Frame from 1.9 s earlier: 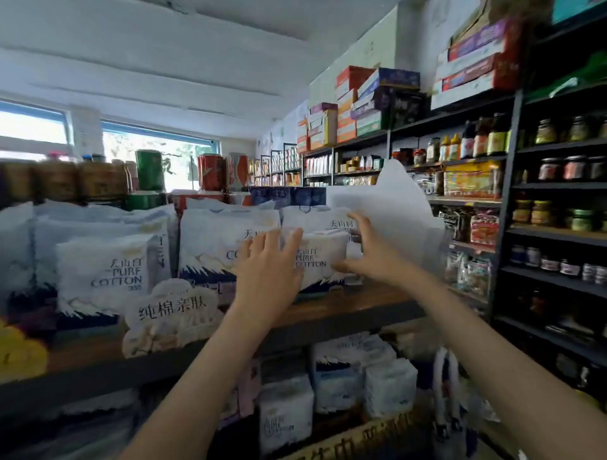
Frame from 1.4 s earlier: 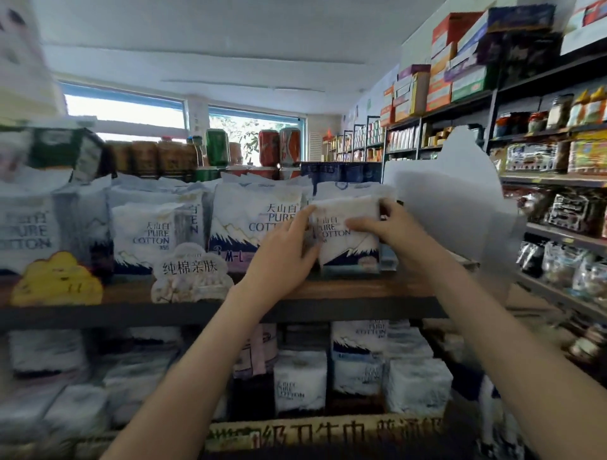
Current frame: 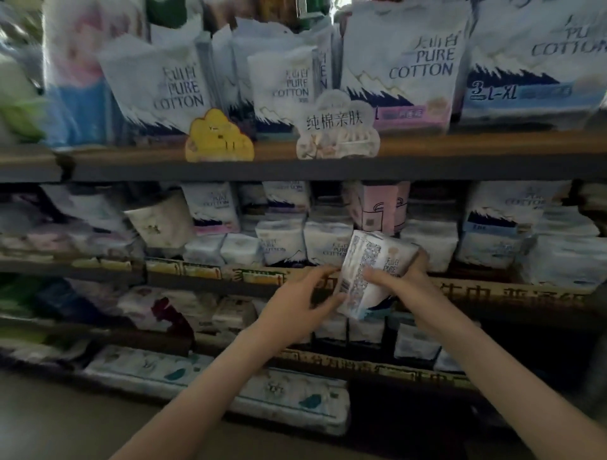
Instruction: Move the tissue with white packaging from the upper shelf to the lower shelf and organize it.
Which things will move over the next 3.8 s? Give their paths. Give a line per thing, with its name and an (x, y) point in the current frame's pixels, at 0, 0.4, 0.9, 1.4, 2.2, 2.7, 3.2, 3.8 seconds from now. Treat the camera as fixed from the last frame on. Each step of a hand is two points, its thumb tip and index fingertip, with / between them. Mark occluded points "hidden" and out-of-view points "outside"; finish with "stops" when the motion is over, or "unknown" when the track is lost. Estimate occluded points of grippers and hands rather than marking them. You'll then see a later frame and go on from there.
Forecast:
small white Pure Cotton tissue pack: (377, 275) (360, 259) (352, 244) (503, 250) (605, 299) (434, 385) (371, 354) (362, 333)
left hand: (349, 295)/(338, 266) (278, 256)/(280, 219) (276, 247)/(281, 218) (365, 259)/(383, 232) (405, 280)/(423, 244) (410, 421)/(408, 366) (348, 372)/(344, 337) (350, 339)/(359, 318)
right hand: (362, 270)/(400, 241) (344, 258)/(390, 229) (336, 243)/(384, 211) (479, 249)/(556, 238) (561, 288)/outside (416, 384)/(463, 363) (374, 363)/(385, 339) (374, 336)/(376, 311)

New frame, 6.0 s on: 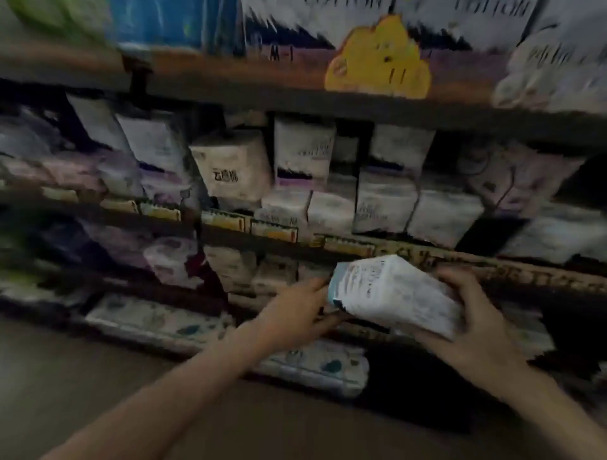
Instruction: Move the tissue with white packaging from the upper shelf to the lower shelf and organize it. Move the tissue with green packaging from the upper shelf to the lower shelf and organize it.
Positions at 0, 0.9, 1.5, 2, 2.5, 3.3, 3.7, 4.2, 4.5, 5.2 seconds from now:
small white Pure Cotton tissue pack: (396, 296) (391, 301) (381, 308) (379, 308) hidden hidden hidden hidden hidden hidden
left hand: (350, 310)/(347, 284) (327, 304)/(340, 283) (339, 314)/(341, 293) (336, 314)/(341, 290) (362, 273)/(353, 246) outside outside outside outside outside
right hand: (390, 333)/(421, 285) (399, 311)/(404, 291) (382, 310)/(388, 295) (387, 325)/(385, 297) (373, 274)/(376, 235) outside outside outside outside outside

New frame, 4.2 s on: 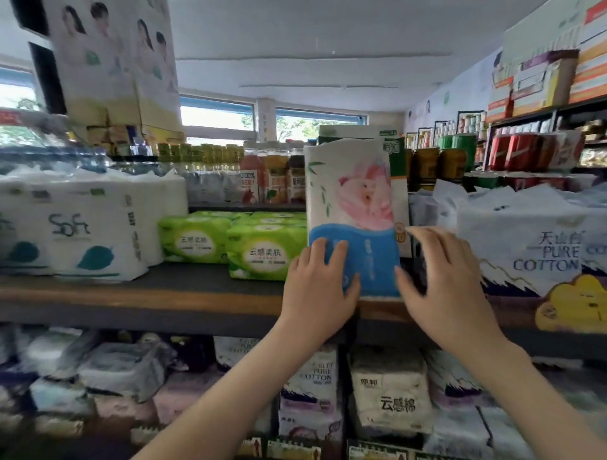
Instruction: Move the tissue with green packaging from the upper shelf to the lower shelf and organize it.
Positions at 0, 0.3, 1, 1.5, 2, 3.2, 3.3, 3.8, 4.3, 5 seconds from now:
green tissue pack with circle pattern: outside outside outside outside outside outside outside (17, 453) (13, 458) (13, 458)
left hand: (352, 275)/(337, 249) (202, 289)/(196, 261) outside outside outside outside outside outside outside outside
right hand: (396, 273)/(407, 233) (240, 294)/(241, 251) outside outside outside outside outside outside outside outside

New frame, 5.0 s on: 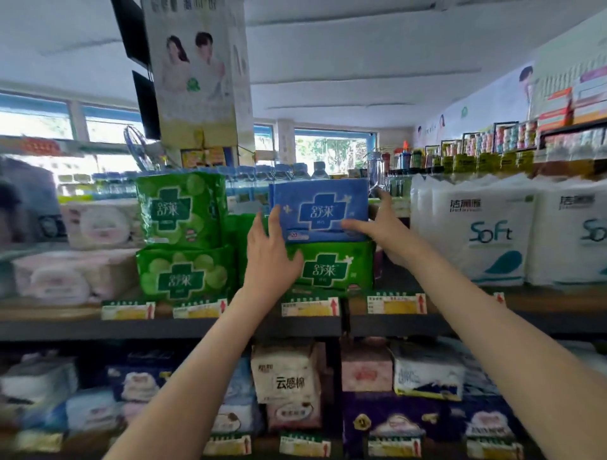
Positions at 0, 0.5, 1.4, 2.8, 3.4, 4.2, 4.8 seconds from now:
blue tissue pack with cross logo: (320, 211) (322, 226) outside outside outside outside outside
left hand: (298, 252)/(277, 207) (294, 271)/(258, 245) outside outside outside outside outside
right hand: (334, 225)/(372, 190) (330, 246)/(356, 195) outside outside outside outside outside

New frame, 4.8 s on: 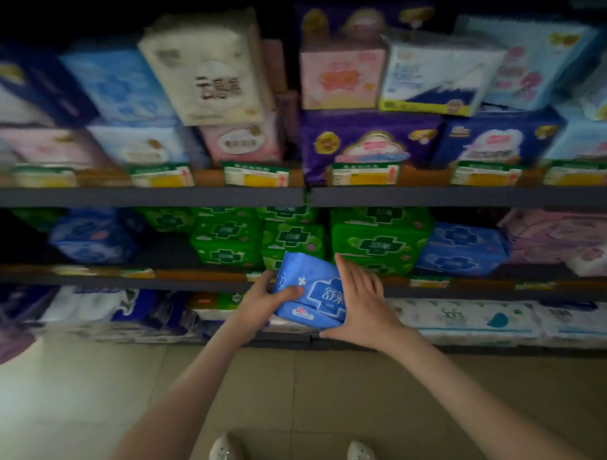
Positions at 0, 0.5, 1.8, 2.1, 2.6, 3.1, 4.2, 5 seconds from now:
blue tissue pack with cross logo: (313, 292) (104, 276) (8, 263) (61, 232) (63, 218) (52, 222) stops
left hand: (306, 290)/(291, 276) (75, 291)/(91, 288) outside (31, 251)/(23, 237) (88, 245)/(44, 225) outside outside unknown
right hand: (315, 330)/(339, 251) (161, 289)/(174, 256) (40, 284)/(82, 245) (77, 253)/(102, 216) (94, 237)/(88, 199) outside outside unknown

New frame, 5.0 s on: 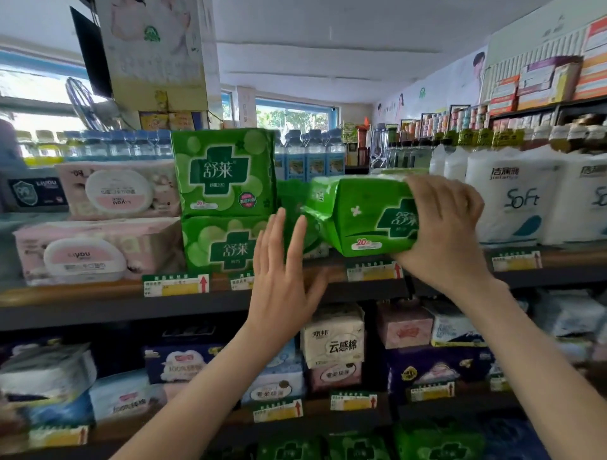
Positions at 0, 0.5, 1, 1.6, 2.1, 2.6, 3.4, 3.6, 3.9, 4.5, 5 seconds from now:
green tissue pack with white butterflies: (375, 215) (284, 444) outside outside outside (286, 447) (257, 454) stops
tall green tissue pack with circle pattern: (225, 173) (225, 173) (225, 173) (225, 173) (225, 173) (225, 173) (225, 173) (225, 173) (258, 168) (275, 155) (139, 324)
left hand: (325, 261)/(301, 213) (259, 459)/(239, 390) outside outside outside outside/(267, 439) (117, 318)/(94, 281) (111, 288)/(88, 245) (138, 254)/(120, 212) (147, 257)/(135, 220) (14, 378)/(1, 336)
right hand: (373, 243)/(406, 181) (275, 450)/(277, 371) outside outside outside outside/(287, 433) (175, 291)/(162, 250) (191, 243)/(178, 189) (228, 174)/(280, 118) (242, 159)/(256, 137) (54, 367)/(84, 325)

